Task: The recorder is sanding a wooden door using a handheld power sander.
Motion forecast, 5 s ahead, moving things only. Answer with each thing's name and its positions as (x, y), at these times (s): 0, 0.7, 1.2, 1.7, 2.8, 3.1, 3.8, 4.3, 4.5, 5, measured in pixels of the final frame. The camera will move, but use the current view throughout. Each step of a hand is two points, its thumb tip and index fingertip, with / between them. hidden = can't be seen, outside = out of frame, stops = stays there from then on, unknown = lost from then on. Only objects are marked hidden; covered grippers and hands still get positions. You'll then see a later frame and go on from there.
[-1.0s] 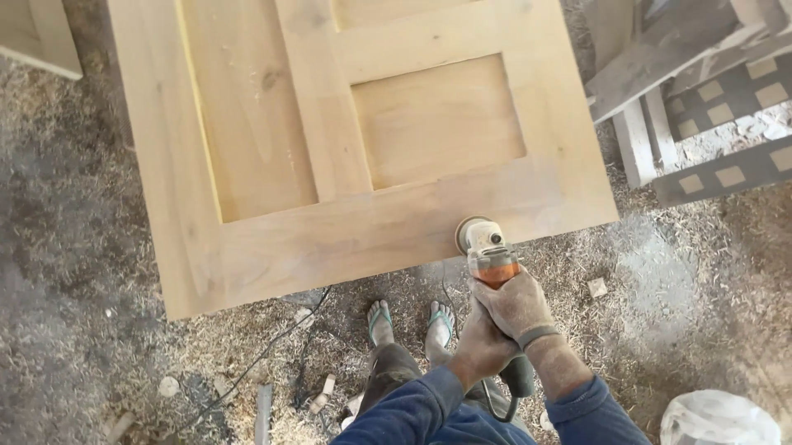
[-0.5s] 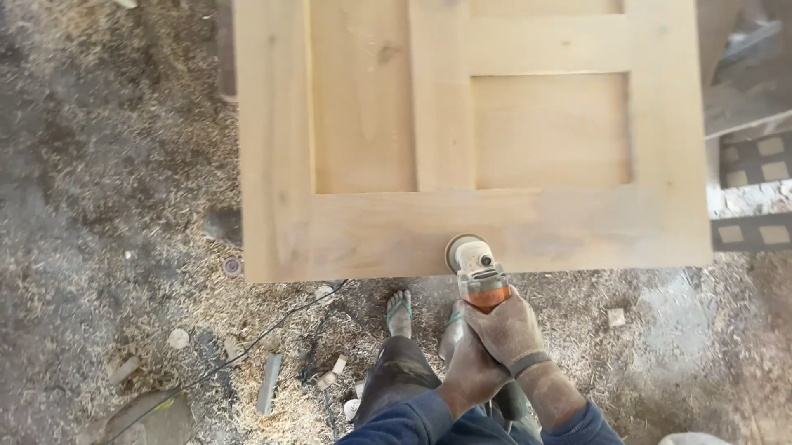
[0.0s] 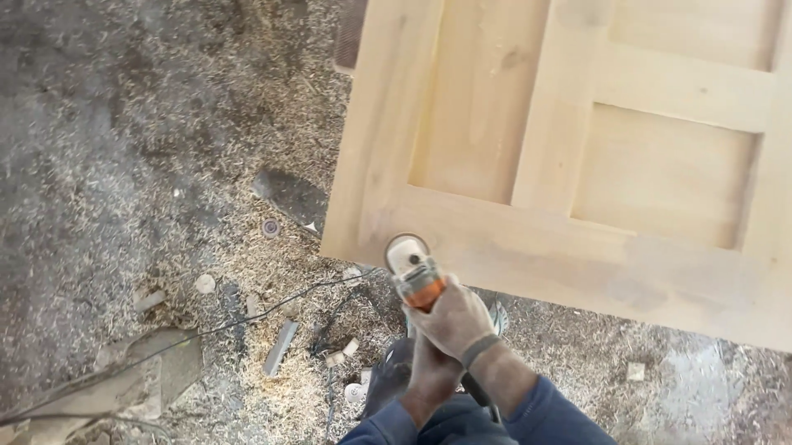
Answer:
left hand: (487, 347)/(463, 309) (572, 398)/(556, 357) (640, 434)/(622, 380) outside/(609, 371) (532, 372)/(515, 329) (599, 406)/(562, 332) (637, 409)/(621, 346) (525, 356)/(494, 292) (480, 328)/(454, 282) (617, 379)/(573, 312)
right hand: (411, 307)/(441, 296) (483, 341)/(516, 329) (549, 359)/(582, 357) (580, 347)/(590, 356) (455, 316)/(487, 307) (513, 332)/(541, 323) (599, 314)/(614, 327) (454, 290)/(477, 281) (413, 280)/(442, 267) (528, 311)/(551, 304)

